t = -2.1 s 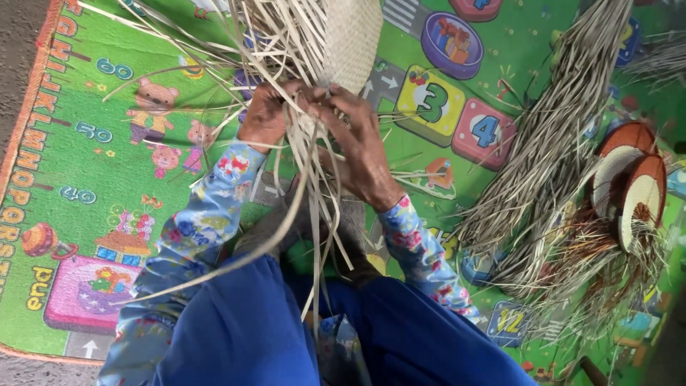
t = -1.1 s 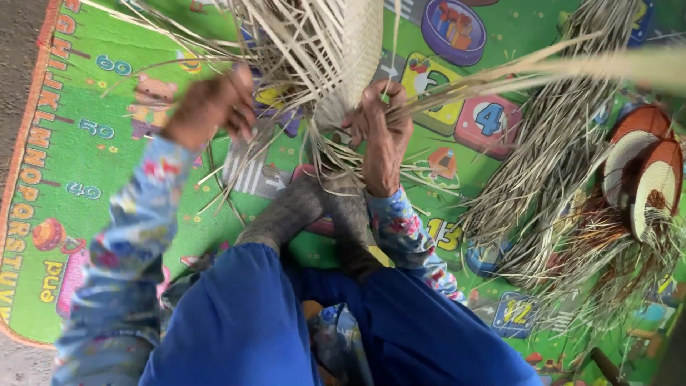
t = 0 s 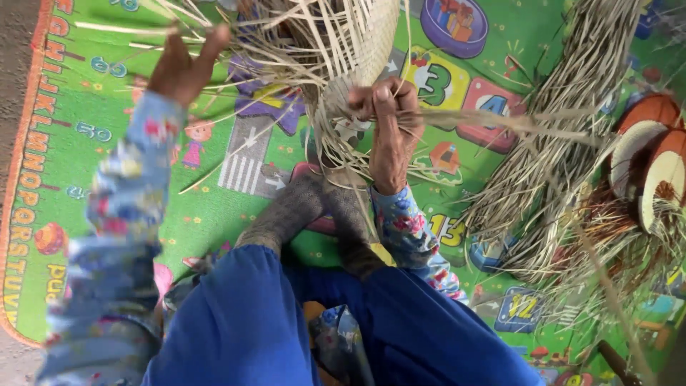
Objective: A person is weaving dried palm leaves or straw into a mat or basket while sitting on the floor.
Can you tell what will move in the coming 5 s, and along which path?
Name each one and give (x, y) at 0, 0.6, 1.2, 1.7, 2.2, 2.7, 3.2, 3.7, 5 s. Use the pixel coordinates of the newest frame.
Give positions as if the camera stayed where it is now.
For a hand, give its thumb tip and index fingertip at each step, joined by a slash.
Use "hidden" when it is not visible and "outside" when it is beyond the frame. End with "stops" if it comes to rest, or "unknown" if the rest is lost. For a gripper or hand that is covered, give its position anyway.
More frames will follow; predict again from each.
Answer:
partly woven pale straw basket: (352, 45) (345, 48) (333, 39) (325, 15) (317, 26) (312, 22) (314, 25) (312, 24) (321, 27)
left hand: (239, 33)/(197, 38) (328, 93)/(317, 102) (320, 90)/(315, 100) (318, 87)/(302, 77) (322, 72)/(305, 67) (326, 106)/(294, 91) (313, 85)/(301, 93) (291, 75)/(282, 111) (285, 103)/(288, 99)
right hand: (383, 89)/(375, 85) (371, 108)/(368, 98) (364, 108)/(360, 76) (327, 92)/(308, 69) (317, 82)/(319, 64) (319, 88)/(299, 81) (303, 81)/(301, 82) (290, 75)/(293, 75) (318, 133)/(296, 100)

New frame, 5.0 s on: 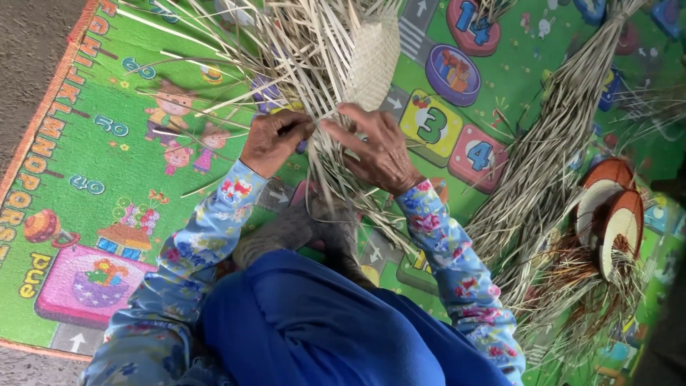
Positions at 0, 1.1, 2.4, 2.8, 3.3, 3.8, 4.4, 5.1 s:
left hand: (311, 124)/(314, 121) (318, 125)/(319, 125) (298, 134)/(320, 126) (321, 122)/(330, 127) (330, 120)/(328, 125) (323, 113)/(318, 131) (329, 118)/(323, 126) (328, 125)/(330, 130)
right hand: (339, 154)/(324, 123) (321, 119)/(337, 115) (331, 120)/(328, 124) (330, 121)/(335, 116) (331, 104)/(330, 93) (344, 118)/(335, 120) (330, 111)/(333, 107) (333, 90)/(330, 87)

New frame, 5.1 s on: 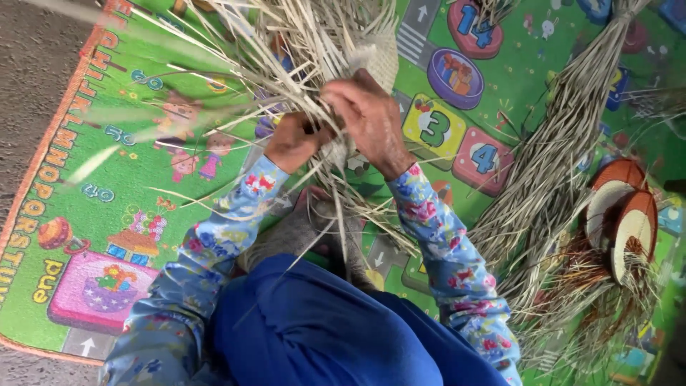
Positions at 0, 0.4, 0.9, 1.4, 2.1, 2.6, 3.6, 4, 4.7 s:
left hand: (329, 129)/(330, 134) (329, 111)/(321, 135) (330, 116)/(319, 135) (338, 122)/(334, 123) (347, 129)/(344, 122) (351, 113)/(337, 101) (315, 123)/(296, 114) (294, 136)/(298, 123) (315, 141)/(314, 133)
right hand: (331, 95)/(328, 92) (337, 112)/(336, 112) (316, 141)/(310, 130) (415, 86)/(390, 92) (339, 137)/(332, 110) (347, 116)/(333, 93) (341, 103)/(334, 98) (345, 106)/(343, 105) (344, 111)/(347, 108)

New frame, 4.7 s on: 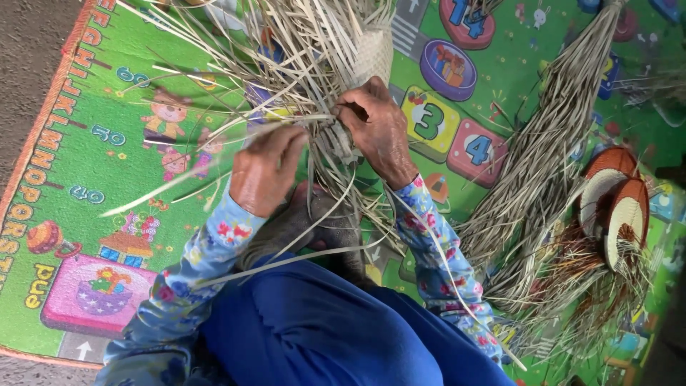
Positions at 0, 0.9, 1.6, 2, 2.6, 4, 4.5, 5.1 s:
partly woven pale straw basket: (349, 64) (348, 66) (348, 65) (340, 75) (348, 61) stops
left hand: (305, 138)/(304, 130) (310, 121)/(314, 118) (309, 124)/(314, 120) (307, 124)/(309, 122) (314, 124)/(320, 124) (318, 125)/(322, 127) (318, 132)/(319, 124) (322, 119)/(315, 131)
right hand: (334, 107)/(337, 104) (352, 139)/(332, 107) (323, 130)/(319, 114) (363, 68)/(356, 68) (318, 114)/(323, 109) (320, 127)/(323, 117) (311, 112)/(326, 105) (328, 113)/(320, 103)

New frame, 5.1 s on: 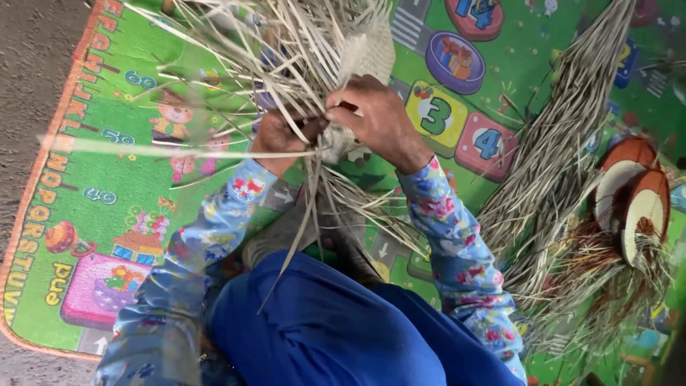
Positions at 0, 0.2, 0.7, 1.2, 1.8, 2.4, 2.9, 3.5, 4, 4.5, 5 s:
partly woven pale straw basket: (347, 62) (344, 68) (344, 65) (344, 64) (346, 68) (343, 72) (340, 77) (340, 68) (346, 66) (345, 67) (350, 74)
left hand: (323, 119)/(317, 131) (314, 110)/(312, 124) (318, 110)/(307, 130) (326, 119)/(326, 120) (320, 115)/(321, 126) (326, 99)/(317, 116) (327, 115)/(325, 101) (329, 112)/(307, 94) (330, 110)/(324, 111) (326, 101)/(315, 128) (317, 121)/(304, 125)
right hand: (329, 113)/(321, 103) (334, 117)/(323, 110) (336, 120)/(330, 121) (333, 100)/(333, 95) (327, 111)/(329, 108) (299, 139)/(296, 128) (517, 92)/(483, 93) (331, 111)/(322, 97) (323, 120)/(322, 119) (339, 118)/(325, 103) (277, 177)/(280, 163)

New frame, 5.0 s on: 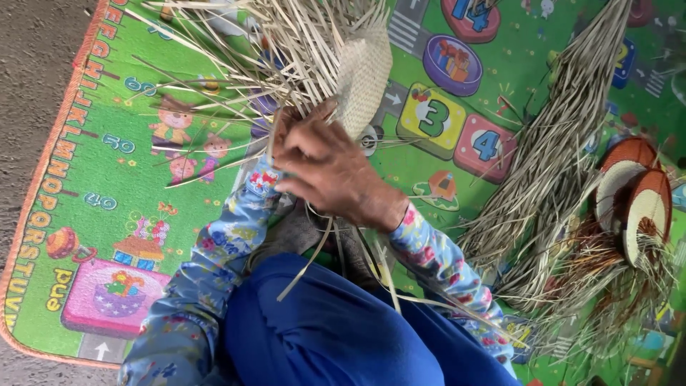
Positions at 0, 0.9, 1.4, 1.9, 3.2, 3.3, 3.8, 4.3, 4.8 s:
partly woven pale straw basket: (345, 75) (343, 64) (345, 70) (350, 63) (346, 80) (347, 76) (349, 75) (347, 77) (334, 85)
left hand: (314, 123)/(302, 127) (286, 150)/(268, 128) (304, 153)/(311, 139) (319, 125)/(310, 125) (294, 140)/(294, 146) (297, 142)/(297, 141) (300, 156)/(305, 144) (303, 150)/(295, 143) (303, 134)/(306, 141)
right hand: (273, 178)/(276, 164) (326, 112)/(319, 103) (328, 113)/(327, 113) (334, 118)/(332, 116) (347, 130)/(322, 117) (348, 128)/(323, 114) (349, 127)/(328, 112) (350, 128)/(334, 108) (338, 141)/(327, 112)

